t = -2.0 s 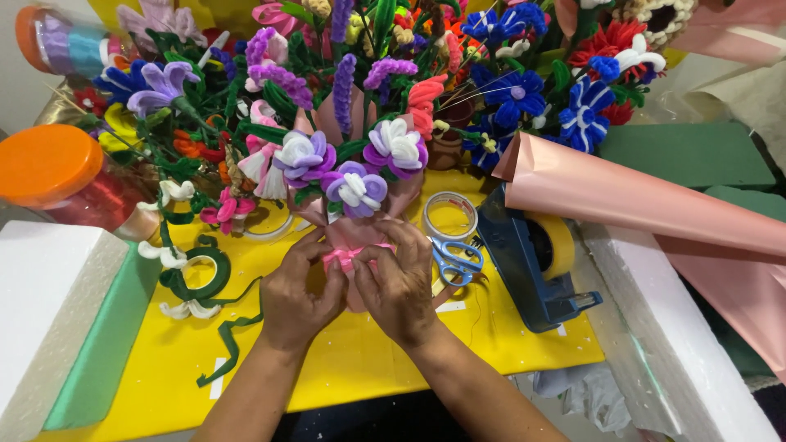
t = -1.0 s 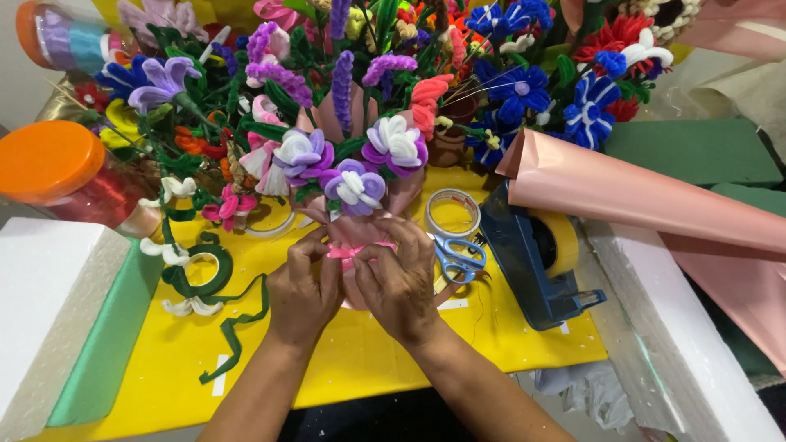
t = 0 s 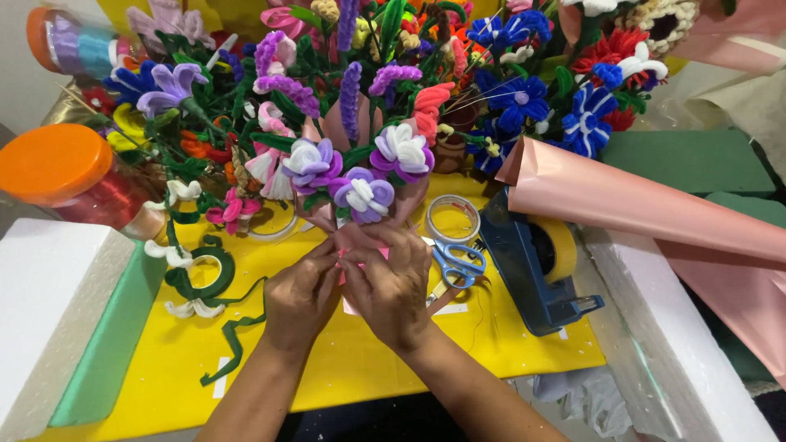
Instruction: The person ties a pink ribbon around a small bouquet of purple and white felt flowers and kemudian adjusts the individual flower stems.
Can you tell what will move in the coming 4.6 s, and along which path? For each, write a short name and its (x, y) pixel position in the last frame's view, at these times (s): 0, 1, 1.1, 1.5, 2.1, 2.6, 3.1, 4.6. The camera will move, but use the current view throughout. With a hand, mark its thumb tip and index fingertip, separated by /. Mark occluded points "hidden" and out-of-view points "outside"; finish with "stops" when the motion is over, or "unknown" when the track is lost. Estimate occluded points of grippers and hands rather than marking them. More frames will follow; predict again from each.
left hand: (341, 260)/(334, 263) (347, 265)/(327, 253) (344, 264)/(330, 260) (341, 260)/(325, 253) (339, 258)/(329, 256) (339, 262)/(324, 256) (327, 252)/(311, 246) (356, 260)/(323, 223)
right hand: (341, 257)/(349, 260) (390, 262)/(394, 254) (392, 262)/(396, 258) (380, 266)/(386, 270) (382, 266)/(388, 273) (390, 261)/(390, 255) (389, 250)/(386, 256) (338, 286)/(336, 287)

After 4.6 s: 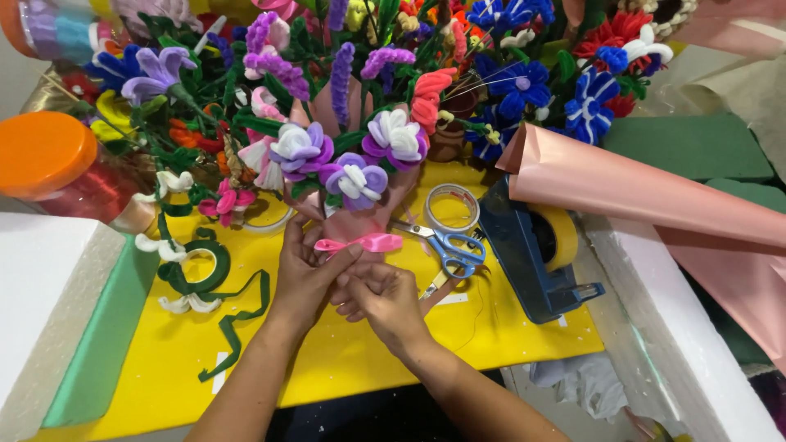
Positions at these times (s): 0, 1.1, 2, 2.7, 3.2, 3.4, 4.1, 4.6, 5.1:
left hand: (356, 251)/(321, 213) (354, 253)/(319, 219) (357, 254)/(322, 220) (366, 254)/(326, 217) (369, 259)/(328, 218) (370, 261)/(324, 218) (348, 244)/(322, 218) (361, 262)/(329, 224) (360, 262)/(329, 225)
right hand: (339, 278)/(337, 279) (390, 261)/(397, 258) (369, 264)/(375, 245) (383, 243)/(375, 242) (386, 238)/(377, 236) (394, 241)/(386, 232) (382, 264)/(368, 253) (373, 252)/(364, 253) (382, 240)/(381, 241)

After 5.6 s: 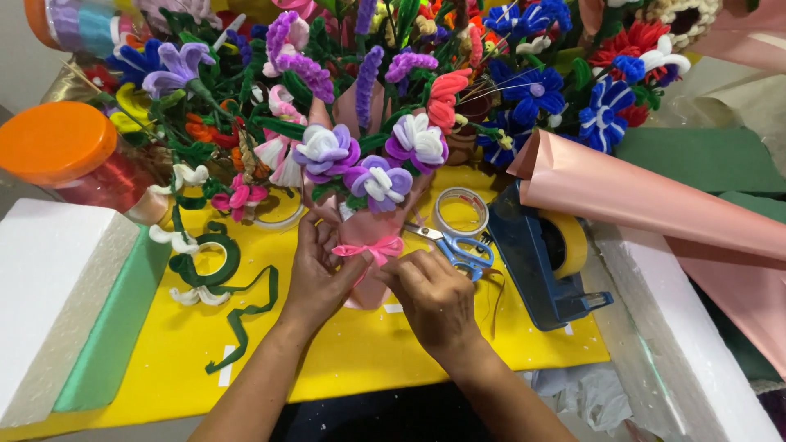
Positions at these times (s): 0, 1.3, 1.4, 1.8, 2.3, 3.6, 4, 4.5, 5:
left hand: (369, 258)/(338, 222) (367, 263)/(337, 220) (355, 260)/(323, 212) (354, 264)/(348, 253) (349, 249)/(346, 249) (378, 254)/(327, 209) (372, 253)/(323, 213) (375, 262)/(326, 217) (376, 268)/(327, 218)
right hand: (382, 267)/(385, 271) (397, 261)/(404, 256) (407, 254)/(414, 241) (385, 251)/(389, 244) (403, 244)/(401, 246) (393, 263)/(402, 269) (391, 276)/(399, 283) (398, 264)/(407, 253) (403, 243)/(404, 239)

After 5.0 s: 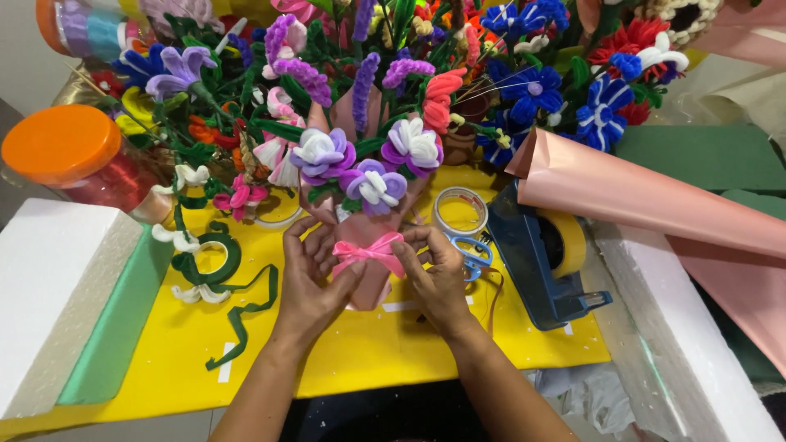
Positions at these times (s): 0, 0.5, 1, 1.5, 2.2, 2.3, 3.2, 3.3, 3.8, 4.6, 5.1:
purple and white flower bouquet in pink wrap: (370, 185) (372, 185) (371, 186) (369, 184) (374, 186) (373, 187) (369, 141) (373, 138) (373, 148) (322, 170) (307, 180)
pink ribbon: (368, 253) (367, 253) (341, 259) (345, 253) (368, 254) (369, 256) (380, 254) (383, 257) (377, 267) (373, 273) (365, 270)
left hand: (370, 265)/(322, 215) (339, 251)/(336, 249) (345, 255)/(342, 251) (343, 255)/(337, 245) (365, 262)/(329, 217) (370, 266)/(347, 225) (384, 260)/(369, 207) (369, 265)/(368, 202) (332, 241)/(380, 224) (374, 283)/(369, 275) (365, 281)/(332, 283)
right hand: (396, 240)/(397, 237) (381, 260)/(394, 262) (345, 251)/(355, 256) (345, 239)/(359, 240) (394, 242)/(397, 244) (398, 243)/(399, 246) (393, 263)/(394, 248) (395, 266)/(400, 253) (401, 269)/(405, 264) (388, 273)/(398, 248) (398, 260)/(407, 266)

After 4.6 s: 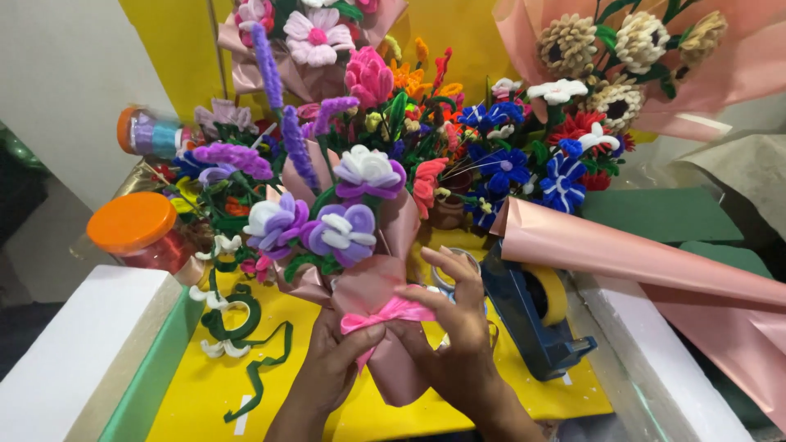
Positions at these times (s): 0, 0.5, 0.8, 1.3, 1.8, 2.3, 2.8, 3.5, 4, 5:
purple and white flower bouquet in pink wrap: (340, 236) (327, 245) (335, 244) (366, 243) (376, 254) (362, 256) (358, 264) (352, 265) (344, 241) (363, 261)
pink ribbon: (381, 317) (375, 318) (375, 316) (370, 330) (370, 332) (369, 326) (371, 334) (366, 333) (364, 309) (402, 310)
left hand: (383, 328)/(378, 321) (375, 329)/(347, 331) (381, 320)/(352, 341) (379, 329)/(353, 324) (390, 337)/(353, 336) (380, 328)/(354, 316) (377, 337)/(355, 315) (370, 334)/(338, 301) (374, 316)/(336, 310) (367, 321)/(348, 318)
right hand: (393, 314)/(400, 291) (401, 307)/(409, 312) (405, 310)/(410, 307) (371, 325)/(383, 315) (370, 320)/(378, 319) (382, 314)/(389, 307) (394, 258)/(387, 241) (389, 253)/(396, 223) (374, 319)/(370, 316) (340, 337)/(337, 276)

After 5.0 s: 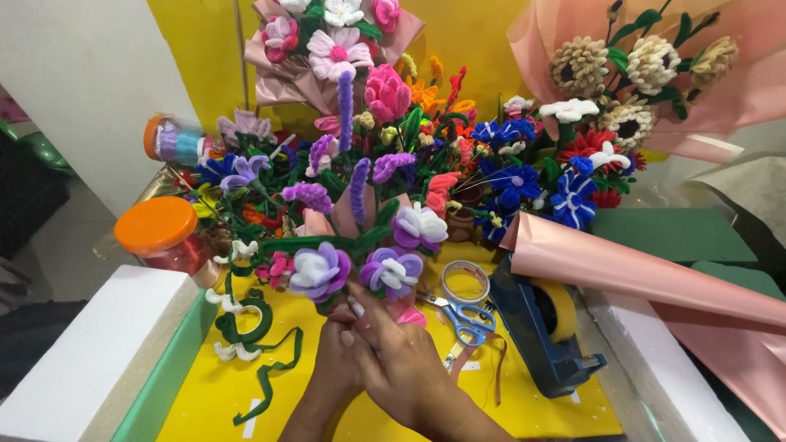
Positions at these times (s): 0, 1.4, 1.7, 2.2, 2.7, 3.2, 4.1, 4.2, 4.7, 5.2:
purple and white flower bouquet in pink wrap: (375, 268) (366, 272) (364, 264) (346, 241) (346, 241) (346, 247) (335, 245) (335, 246) (351, 242) (362, 250)
pink ribbon: (410, 318) (373, 335) (369, 327) (359, 305) (363, 309) (363, 316) (356, 320) (356, 320) (373, 318) (387, 322)
left hand: (376, 328)/(357, 324) (376, 338)/(334, 328) (375, 326)/(330, 321) (362, 306)/(321, 303) (369, 314)/(328, 295) (376, 328)/(337, 303) (363, 323)/(332, 286) (364, 324)/(335, 284) (378, 336)/(349, 285) (392, 339)/(360, 306)
right hand: (351, 340)/(350, 281) (396, 274)/(402, 285) (399, 275)/(402, 284) (556, 324)/(554, 325) (589, 341)/(584, 346) (579, 339)/(575, 346) (585, 376)/(584, 383) (584, 379)/(584, 381) (569, 385)/(566, 380) (394, 333)/(409, 299)

